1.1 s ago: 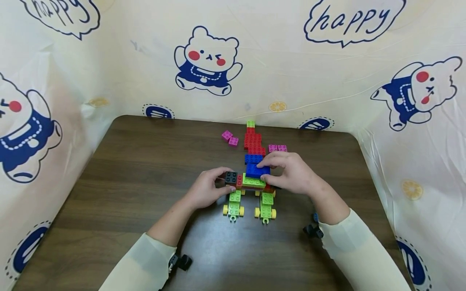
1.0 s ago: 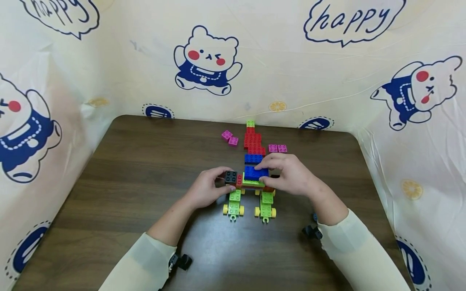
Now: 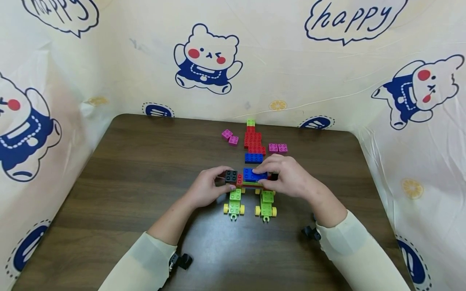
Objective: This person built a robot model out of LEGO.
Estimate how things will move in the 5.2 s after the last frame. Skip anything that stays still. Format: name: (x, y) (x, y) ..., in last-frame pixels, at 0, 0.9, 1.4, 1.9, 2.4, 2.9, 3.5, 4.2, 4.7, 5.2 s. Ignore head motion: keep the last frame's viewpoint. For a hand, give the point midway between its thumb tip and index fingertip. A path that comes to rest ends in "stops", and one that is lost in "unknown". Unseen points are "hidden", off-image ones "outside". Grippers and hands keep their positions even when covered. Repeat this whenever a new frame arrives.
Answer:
blue 2x4 brick: (254, 158) (254, 158) (254, 158) (254, 159) (256, 163) (260, 162) (265, 157) (260, 168) (256, 173) (257, 173)
right hand: (249, 179) (256, 160) (252, 160) (252, 164) (253, 167) (255, 162) (259, 158) (254, 169) (251, 176) (251, 178)

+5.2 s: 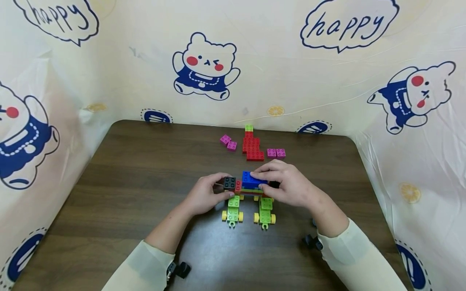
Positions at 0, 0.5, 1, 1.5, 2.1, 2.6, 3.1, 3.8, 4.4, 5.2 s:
red 2x4 brick: (256, 156) (256, 156) (256, 156) (256, 156) (256, 156) (255, 157) (256, 162) (263, 160) (271, 163) (269, 176)
right hand: (249, 183) (248, 184) (249, 185) (255, 165) (251, 159) (249, 160) (250, 164) (255, 161) (263, 165) (259, 182)

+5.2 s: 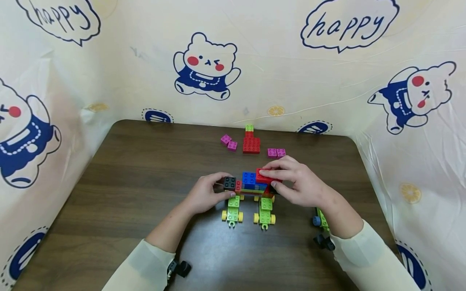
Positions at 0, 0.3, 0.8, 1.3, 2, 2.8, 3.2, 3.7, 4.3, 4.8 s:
right hand: (259, 181) (259, 183) (259, 184) (261, 176) (253, 156) (245, 152) (246, 151) (246, 154) (247, 158) (245, 153)

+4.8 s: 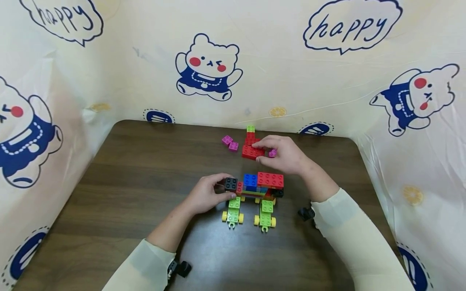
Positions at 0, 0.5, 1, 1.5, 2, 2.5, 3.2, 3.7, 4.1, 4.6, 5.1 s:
red 2x4 brick: (253, 152) (243, 163) (243, 174) stops
right hand: (247, 154) (238, 165) (236, 177) (237, 179) (237, 178) (250, 182) (263, 163) (270, 153) (273, 151) stops

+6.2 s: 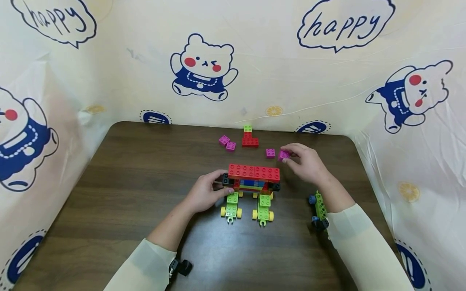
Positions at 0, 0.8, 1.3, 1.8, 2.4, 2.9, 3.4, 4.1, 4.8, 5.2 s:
magenta 2x2 brick: (284, 156) (281, 166) (276, 172) stops
magenta 2x2 brick: (270, 153) (270, 153) (270, 153) (270, 153) (270, 153) (270, 153) (270, 153) (271, 154) (279, 149) (283, 150)
right hand: (275, 155) (272, 167) (265, 173) (265, 174) (265, 172) (266, 150) (263, 151) (263, 154) (270, 149) (274, 150)

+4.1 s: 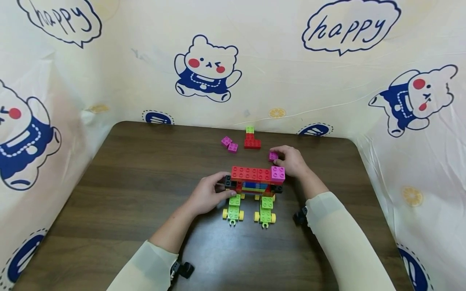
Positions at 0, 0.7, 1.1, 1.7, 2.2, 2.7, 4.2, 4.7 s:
magenta 2x2 brick: (274, 156) (283, 151) (287, 152) (290, 165) (288, 169) stops
right hand: (265, 155) (273, 151) (277, 152) (280, 164) (278, 170) stops

